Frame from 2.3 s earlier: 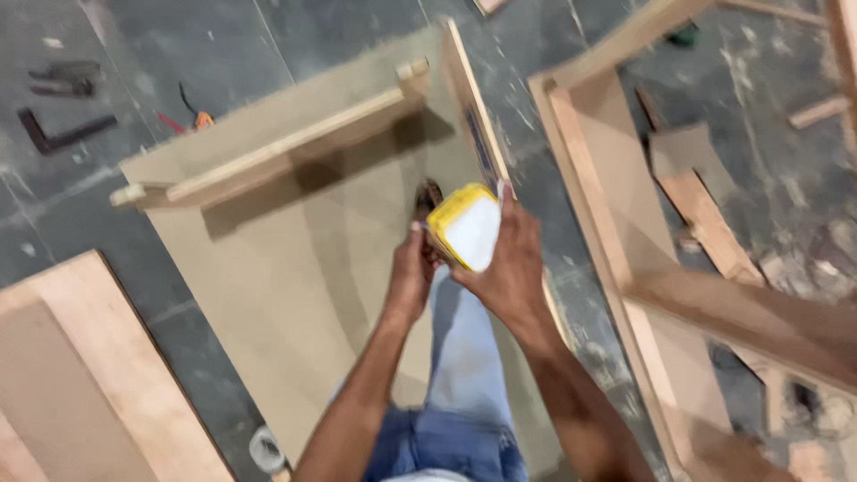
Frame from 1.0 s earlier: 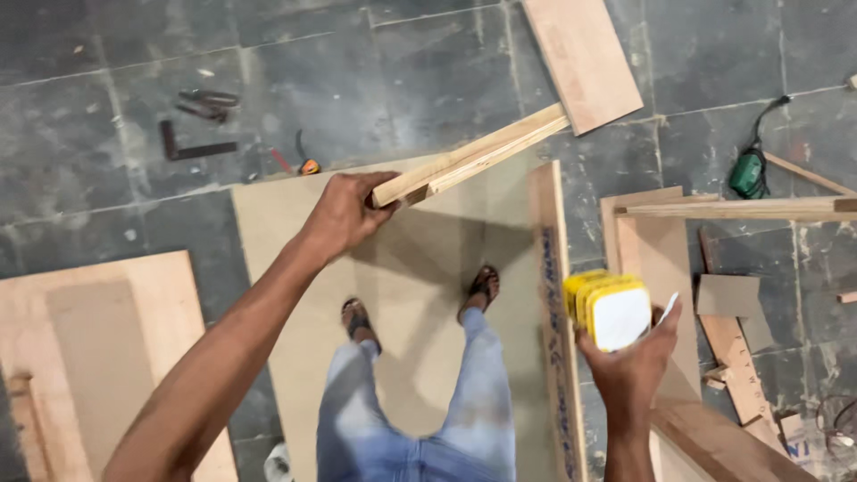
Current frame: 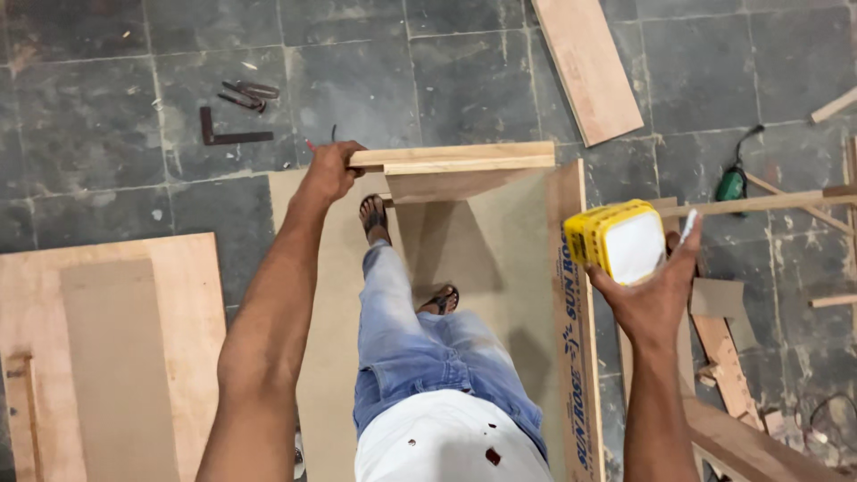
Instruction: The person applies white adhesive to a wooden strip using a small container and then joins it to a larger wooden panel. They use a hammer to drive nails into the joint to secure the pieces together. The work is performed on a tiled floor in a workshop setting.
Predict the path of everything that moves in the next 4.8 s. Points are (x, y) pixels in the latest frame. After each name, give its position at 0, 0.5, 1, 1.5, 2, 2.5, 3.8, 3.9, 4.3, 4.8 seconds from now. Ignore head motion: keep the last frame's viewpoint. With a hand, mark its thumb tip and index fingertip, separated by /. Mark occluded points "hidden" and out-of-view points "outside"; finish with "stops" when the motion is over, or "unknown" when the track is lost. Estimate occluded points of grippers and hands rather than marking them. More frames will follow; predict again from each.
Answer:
yellow tub of white glue: (617, 244) (592, 185) (622, 190) (634, 196) (519, 133) (492, 118) (419, 88) (419, 92) (415, 100) (407, 106)
plywood panel with attached wooden strip: (455, 171) (463, 104) outside stops
left hand: (350, 171)/(365, 156) (350, 147)/(354, 121) (477, 179)/(468, 128) (434, 185)/(421, 137) (530, 182)/(481, 107) (510, 153)/(461, 82) (449, 121)/(396, 70) (450, 125)/(397, 79) (448, 139)/(397, 87) (441, 144)/(386, 94)
right hand: (592, 268)/(702, 215) (562, 217)/(672, 150) (590, 218)/(717, 162) (603, 222)/(722, 173) (501, 179)/(583, 62) (472, 194)/(501, 73) (511, 178)/(552, 119) (511, 177)/(547, 119) (503, 182)/(506, 130) (536, 182)/(547, 127)

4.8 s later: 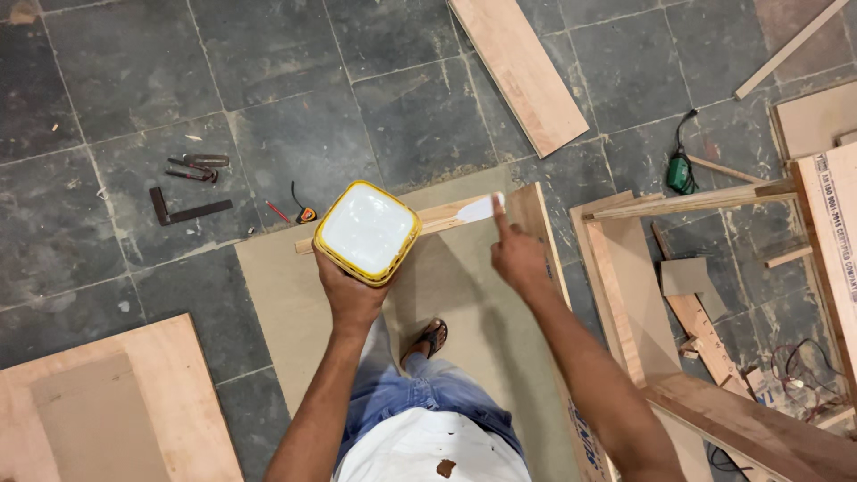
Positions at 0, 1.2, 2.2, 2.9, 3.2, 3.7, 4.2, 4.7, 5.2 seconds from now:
yellow tub of white glue: (366, 232) (352, 226) (345, 231) (336, 229) (351, 228) (353, 225) (345, 235) (340, 239) (334, 234)
left hand: (404, 260)/(343, 225) (396, 252)/(317, 213) (386, 253)/(317, 222) (381, 254)/(307, 221) (394, 254)/(324, 220) (396, 250)/(325, 215) (387, 261)/(317, 226) (385, 266)/(311, 229) (376, 259)/(304, 227)
right hand: (500, 248)/(500, 196) (471, 250)/(483, 198) (449, 260)/(463, 204) (452, 246)/(477, 192) (442, 268)/(442, 220) (499, 248)/(521, 199) (506, 232)/(522, 181) (518, 236)/(535, 186) (450, 256)/(465, 203)

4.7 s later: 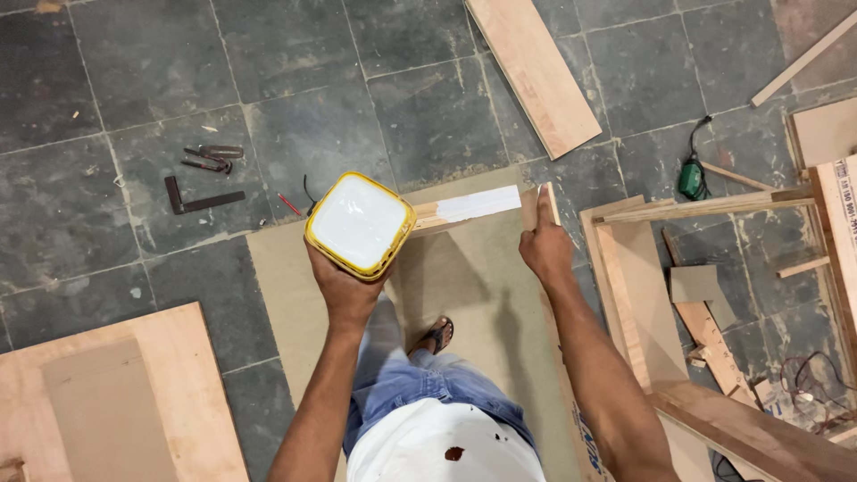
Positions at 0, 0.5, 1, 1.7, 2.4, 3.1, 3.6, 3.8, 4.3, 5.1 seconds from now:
yellow tub of white glue: (359, 224) (353, 218) (355, 200) (388, 130) (350, 163) (307, 220) (296, 222) (295, 223) (281, 230) (270, 233)
left hand: (402, 252)/(331, 213) (393, 244)/(324, 210) (396, 229)/(328, 190) (413, 170)/(357, 91) (388, 196)/(318, 154) (352, 244)/(281, 215) (346, 248)/(266, 216) (342, 241)/(262, 214) (333, 248)/(252, 226) (322, 249)/(241, 232)
right hand: (531, 232)/(549, 182) (462, 248)/(479, 196) (442, 247)/(461, 191) (383, 197)/(388, 108) (463, 252)/(443, 201) (441, 254)/(444, 205) (434, 253)/(444, 200) (415, 273)/(400, 222) (404, 262)/(414, 204) (396, 264)/(396, 209)

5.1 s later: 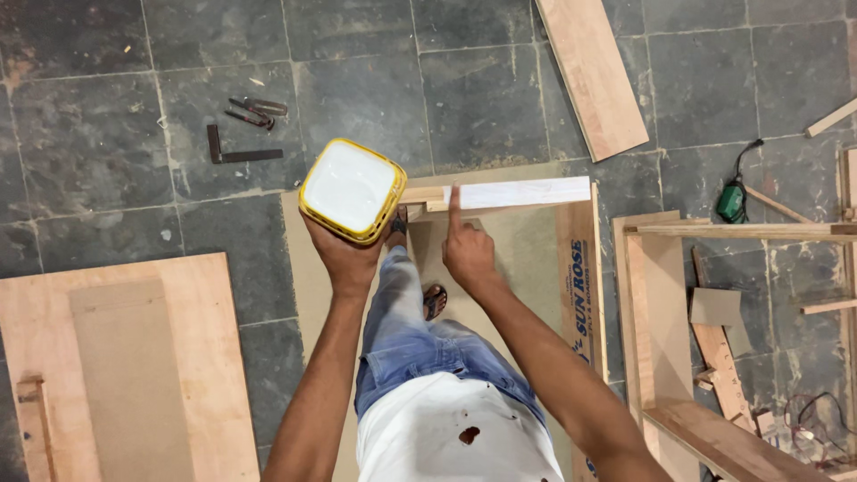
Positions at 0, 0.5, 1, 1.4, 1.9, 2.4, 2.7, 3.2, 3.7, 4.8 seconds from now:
yellow tub of white glue: (352, 189) (351, 193) (351, 194) (354, 193) (356, 191) (378, 189) (381, 189) (401, 183) (409, 176) (471, 194)
left hand: (399, 213)/(324, 184) (394, 212)/(324, 183) (396, 214)/(322, 183) (397, 215)/(326, 183) (400, 214)/(329, 181) (418, 212)/(349, 174) (421, 216)/(355, 176) (437, 208)/(374, 166) (448, 207)/(380, 163) (503, 232)/(450, 183)
right hand: (450, 241)/(461, 185) (434, 259)/(432, 202) (422, 238)/(438, 179) (421, 245)/(432, 186) (451, 255)/(449, 202) (459, 252)/(452, 200) (515, 238)/(557, 196) (569, 242)/(600, 201) (481, 225)/(494, 190) (578, 219)/(639, 189)

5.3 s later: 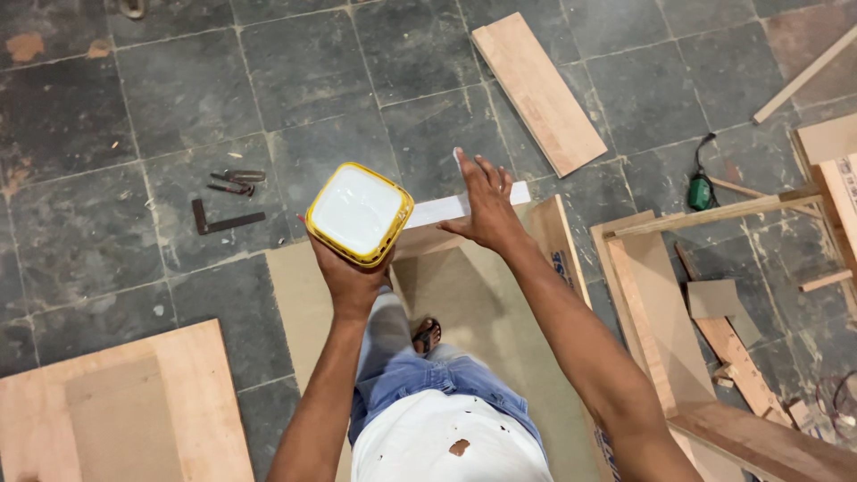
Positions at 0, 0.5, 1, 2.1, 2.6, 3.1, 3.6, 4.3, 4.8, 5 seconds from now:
yellow tub of white glue: (359, 214) (416, 226) (468, 245) outside outside outside outside outside outside hidden
left hand: (398, 239)/(323, 203) (438, 248)/(390, 208) (477, 291)/(451, 216) outside outside outside outside outside outside outside
right hand: (443, 229)/(465, 152) (405, 293)/(460, 159) (433, 285)/(528, 194) outside outside outside outside outside outside outside

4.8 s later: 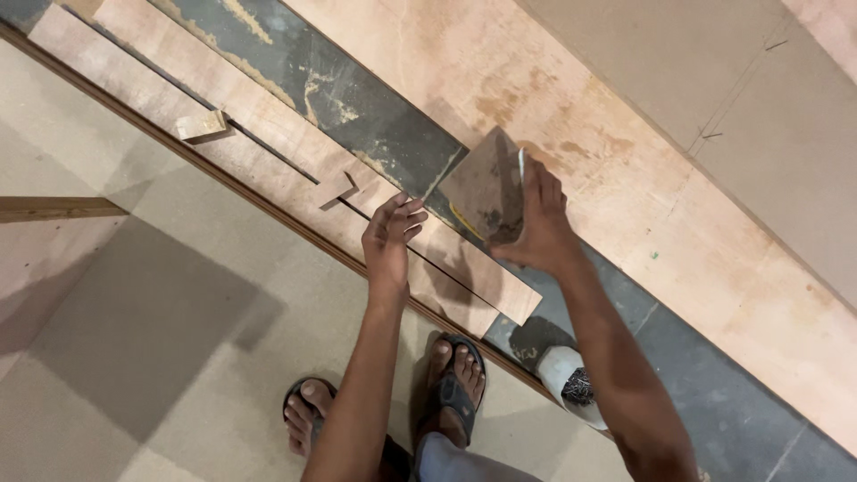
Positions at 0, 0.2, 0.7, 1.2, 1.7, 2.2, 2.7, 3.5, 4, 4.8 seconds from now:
small brown square board: (486, 187) (476, 197) (472, 198) (472, 198) hidden hidden hidden hidden hidden hidden
left hand: (400, 208)/(406, 194) (387, 216)/(393, 202) (264, 177)/(281, 163) unknown
right hand: (493, 251)/(529, 154) (481, 252)/(514, 165) (576, 95)/(460, 54) unknown

